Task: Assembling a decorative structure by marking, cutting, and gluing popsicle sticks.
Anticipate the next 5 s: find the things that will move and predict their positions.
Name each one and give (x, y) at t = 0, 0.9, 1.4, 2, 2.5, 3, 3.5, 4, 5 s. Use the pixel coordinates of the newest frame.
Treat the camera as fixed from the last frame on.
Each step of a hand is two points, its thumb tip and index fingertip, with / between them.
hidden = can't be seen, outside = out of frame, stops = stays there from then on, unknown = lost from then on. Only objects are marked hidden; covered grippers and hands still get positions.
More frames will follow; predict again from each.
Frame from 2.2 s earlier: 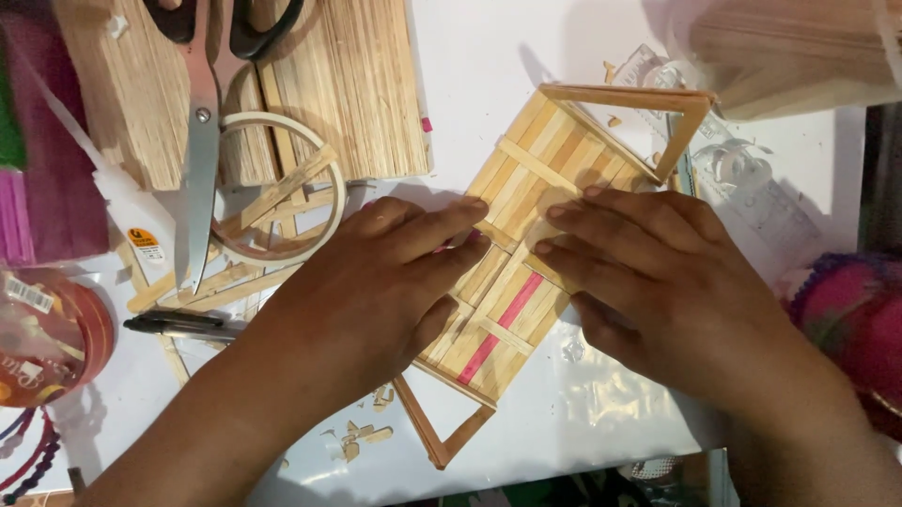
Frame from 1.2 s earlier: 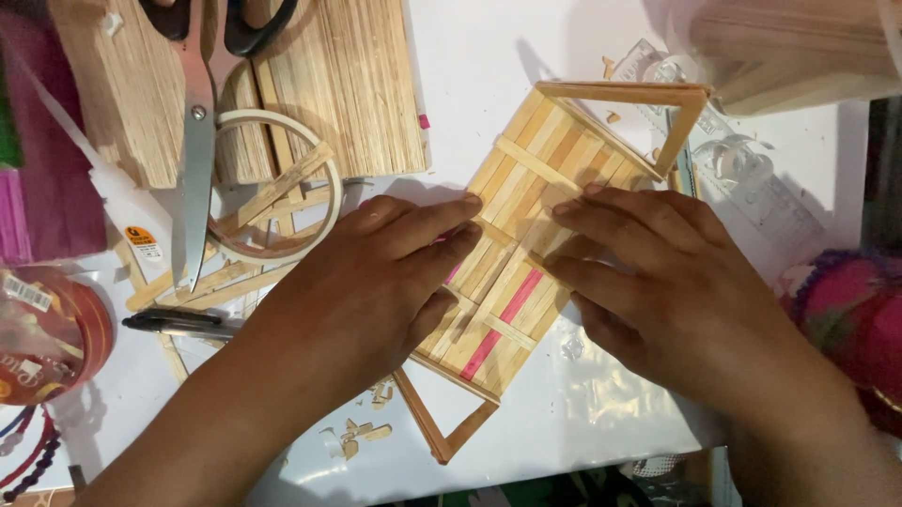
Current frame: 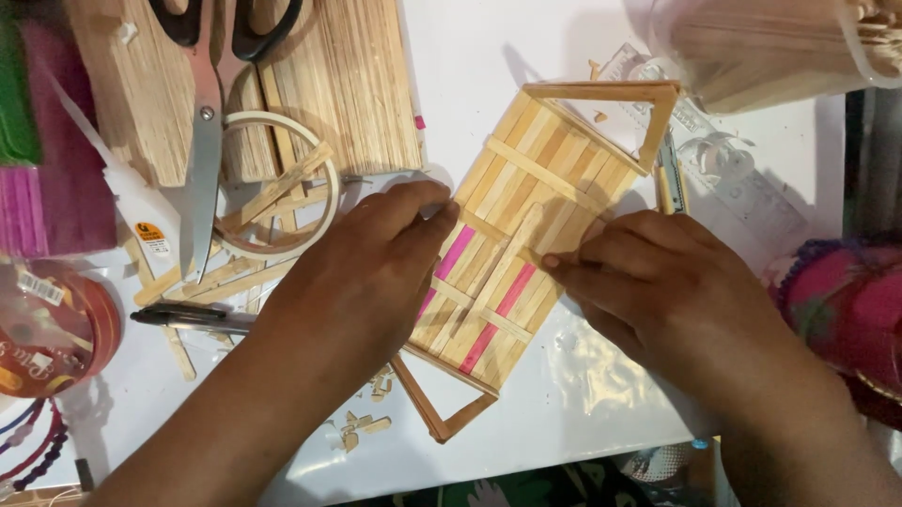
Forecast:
popsicle stick structure with pink stripes and triangular ends: (512, 241) (512, 241) (512, 241) (512, 241) (508, 241) (511, 245) (513, 252) (631, 252) (581, 255)
left hand: (429, 254)/(450, 202) (463, 292)/(447, 227) (463, 302)/(442, 237) (469, 291)/(445, 228) (440, 401)/(434, 399) (432, 391)/(433, 381) (167, 377)/(202, 203) (479, 343)/(477, 265) (472, 295)/(467, 243)
right hand: (574, 294)/(550, 267) (553, 288)/(547, 276) (546, 292)/(532, 272) (523, 308)/(501, 293) (522, 363)/(497, 296) (510, 352)/(489, 305) (545, 314)/(552, 304) (900, 294)/outside (735, 252)/(746, 124)

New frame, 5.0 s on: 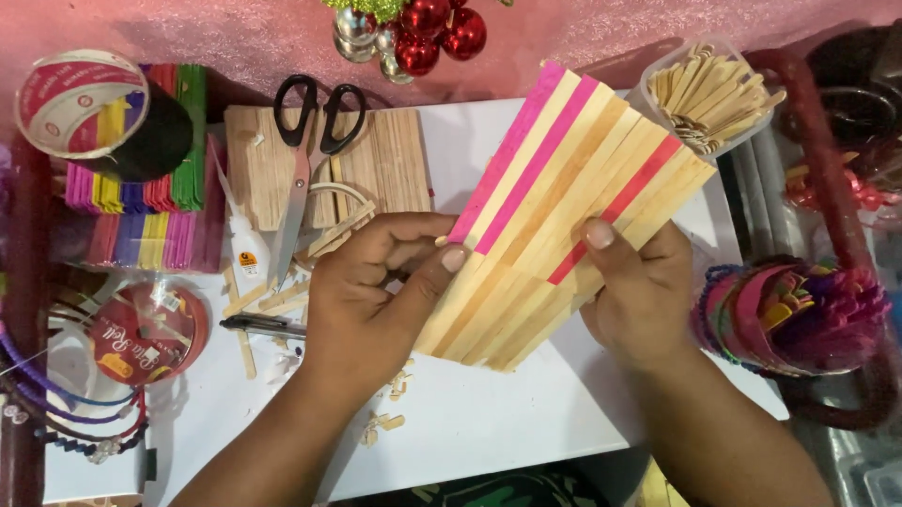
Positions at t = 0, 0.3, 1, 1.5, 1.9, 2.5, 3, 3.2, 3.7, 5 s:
popsicle stick structure with pink stripes and triangular ends: (533, 261) (533, 262) (532, 268) (526, 267) (524, 270) stops
left hand: (459, 255)/(456, 229) (462, 258)/(458, 230) (460, 259)/(456, 236) (455, 257)/(448, 240) (454, 259)/(447, 250) (454, 263)/(445, 260) (453, 262)/(444, 257) (456, 264)/(447, 257) (454, 266)/(447, 254) (452, 263)/(443, 262)
right hand: (592, 228)/(595, 172) (604, 221)/(604, 172) (602, 229)/(595, 173) (591, 235)/(590, 184) (590, 240)/(587, 187) (593, 245)/(589, 189) (591, 244)/(584, 192) (594, 243)/(584, 196) (597, 244)/(589, 190) (603, 249)/(590, 198)

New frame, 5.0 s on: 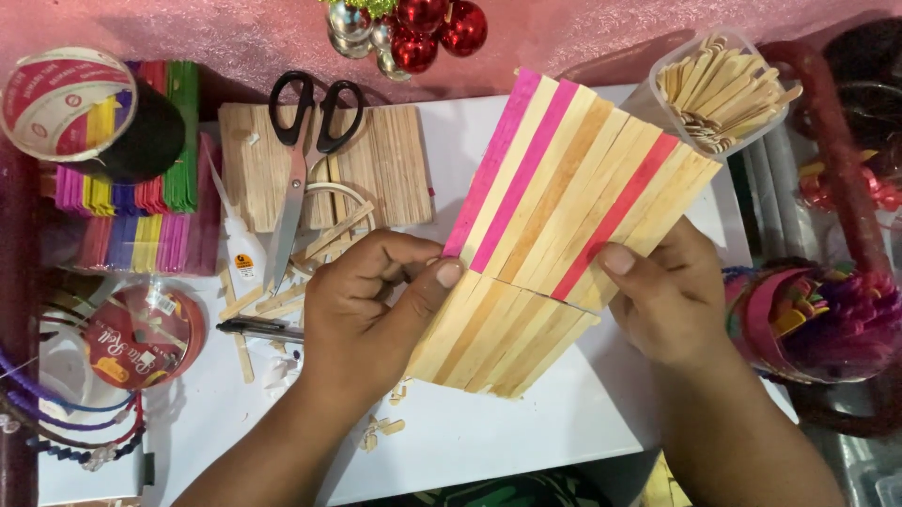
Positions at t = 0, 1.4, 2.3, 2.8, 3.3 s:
popsicle stick structure with pink stripes and triangular ends: (524, 279) (500, 250) (494, 254) (483, 268) (476, 267)
left hand: (453, 267)/(443, 266) (427, 254)/(416, 253) (466, 283)/(466, 245) (478, 294)/(480, 255) (473, 290)/(470, 252)
right hand: (610, 253)/(596, 200) (565, 272)/(555, 232) (560, 269)/(560, 265) (549, 289)/(523, 248) (558, 277)/(519, 253)

